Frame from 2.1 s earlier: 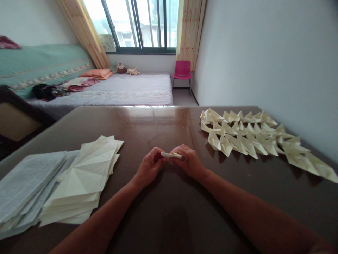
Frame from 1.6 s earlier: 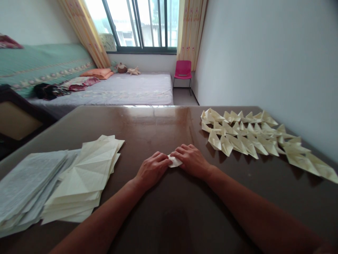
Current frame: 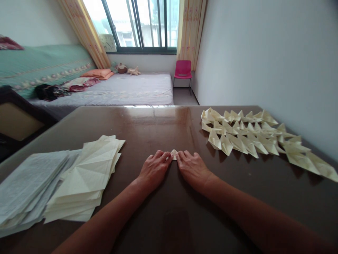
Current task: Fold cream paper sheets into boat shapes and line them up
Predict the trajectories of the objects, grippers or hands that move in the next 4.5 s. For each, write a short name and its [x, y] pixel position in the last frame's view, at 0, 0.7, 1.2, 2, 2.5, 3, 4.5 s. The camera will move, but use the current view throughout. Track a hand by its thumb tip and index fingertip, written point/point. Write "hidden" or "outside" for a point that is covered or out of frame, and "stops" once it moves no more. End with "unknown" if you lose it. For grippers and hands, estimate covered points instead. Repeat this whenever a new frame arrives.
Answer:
cream paper folded into a boat: [174, 155] [172, 155] [169, 153] [173, 151] [172, 157] [169, 161] [170, 160]
left hand: [169, 165]/[175, 157] [166, 159]/[167, 159] [169, 158]/[166, 159] [165, 156]/[167, 152] [169, 155]/[171, 147] [167, 155]/[171, 148] [168, 162]/[171, 146]
right hand: [182, 163]/[177, 158] [177, 159]/[174, 151] [172, 159]/[171, 156] [178, 152]/[175, 149] [172, 157]/[172, 156] [171, 159]/[169, 154] [174, 160]/[170, 155]

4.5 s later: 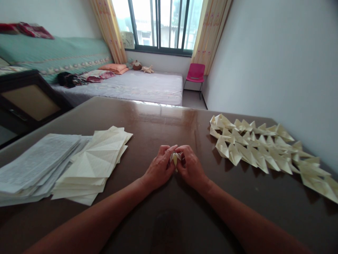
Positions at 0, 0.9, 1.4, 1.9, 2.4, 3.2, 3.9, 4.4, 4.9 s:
cream paper folded into a boat: [175, 159] [175, 160] [175, 161] [175, 161] [175, 161] [168, 178] [171, 160] [174, 162] [176, 161]
left hand: [173, 161]/[178, 146] [170, 159]/[172, 158] [170, 161]/[172, 160] [173, 165]/[171, 165] [174, 163]/[174, 150] [174, 159]/[176, 160] [170, 158]/[171, 162] [168, 159]/[172, 161] [172, 166]/[179, 165]
right hand: [179, 160]/[175, 154] [180, 160]/[178, 156] [181, 160]/[178, 157] [183, 164]/[179, 163] [179, 158]/[179, 155] [180, 160]/[179, 162] [177, 160]/[178, 160] [180, 156]/[181, 153] [176, 158]/[176, 162]

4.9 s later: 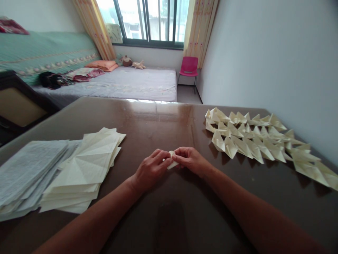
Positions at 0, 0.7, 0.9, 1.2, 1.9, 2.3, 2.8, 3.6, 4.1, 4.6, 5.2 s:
cream paper folded into a boat: [172, 160] [172, 158] [172, 158] [172, 159] [173, 159] [170, 144] [167, 151] [170, 154] [172, 156] [172, 155] [172, 152]
left hand: [168, 165]/[175, 163] [171, 157]/[170, 160] [171, 158]/[168, 164] [169, 154]/[171, 154] [170, 155]/[169, 156] [158, 142]/[157, 145] [171, 160]/[166, 148] [168, 156]/[166, 156] [168, 158]/[169, 159] [165, 162]/[162, 152] [164, 155]/[163, 157]
right hand: [172, 157]/[172, 160] [174, 159]/[177, 162] [173, 158]/[177, 164] [172, 156]/[173, 156] [174, 154]/[172, 156] [184, 141]/[183, 142] [180, 147]/[178, 148] [175, 155]/[173, 155] [177, 157]/[176, 158] [181, 160]/[183, 149] [183, 152]/[182, 152]

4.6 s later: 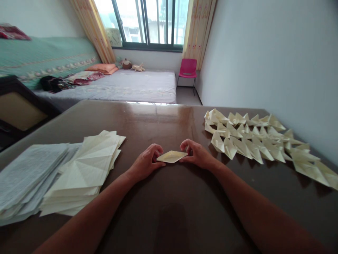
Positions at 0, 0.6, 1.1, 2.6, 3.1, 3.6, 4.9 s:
cream paper folded into a boat: [172, 157] [171, 153] [169, 150] hidden hidden hidden hidden
creased cream paper sheet: [89, 162] [89, 162] [89, 162] [89, 162] [91, 166] hidden [165, 162]
left hand: [164, 164]/[161, 153] [163, 156]/[163, 158] [164, 154]/[166, 148] [163, 155]/[167, 154] [117, 154]/[110, 143] unknown
right hand: [181, 161]/[182, 150] [182, 153]/[181, 153] [181, 150]/[180, 150] [187, 168]/[187, 169] [182, 178]/[182, 177] [183, 178]/[182, 177] [179, 155]/[183, 157]

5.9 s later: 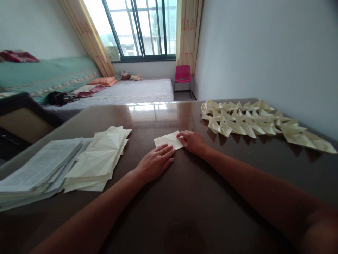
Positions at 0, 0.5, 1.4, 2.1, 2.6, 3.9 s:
creased cream paper sheet: [169, 141] [169, 141] [171, 152] [172, 148] [171, 149] [174, 147]
left hand: [173, 160]/[177, 150] [171, 157]/[175, 152] [162, 157]/[171, 156] [159, 161]/[169, 159] [162, 156]/[169, 148] [175, 170]/[176, 152]
right hand: [180, 138]/[178, 138] [182, 150]/[181, 152] [182, 161]/[178, 161] [178, 142]/[182, 143] [178, 142]/[183, 145] [183, 157]/[178, 149]

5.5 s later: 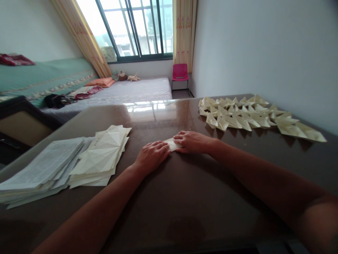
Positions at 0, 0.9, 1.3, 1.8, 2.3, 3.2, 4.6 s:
left hand: [170, 153]/[170, 148] [164, 150]/[168, 146] [167, 153]/[170, 145] [168, 155]/[171, 148] [163, 146]/[165, 144] [158, 152]/[170, 151] [160, 156]/[167, 157]

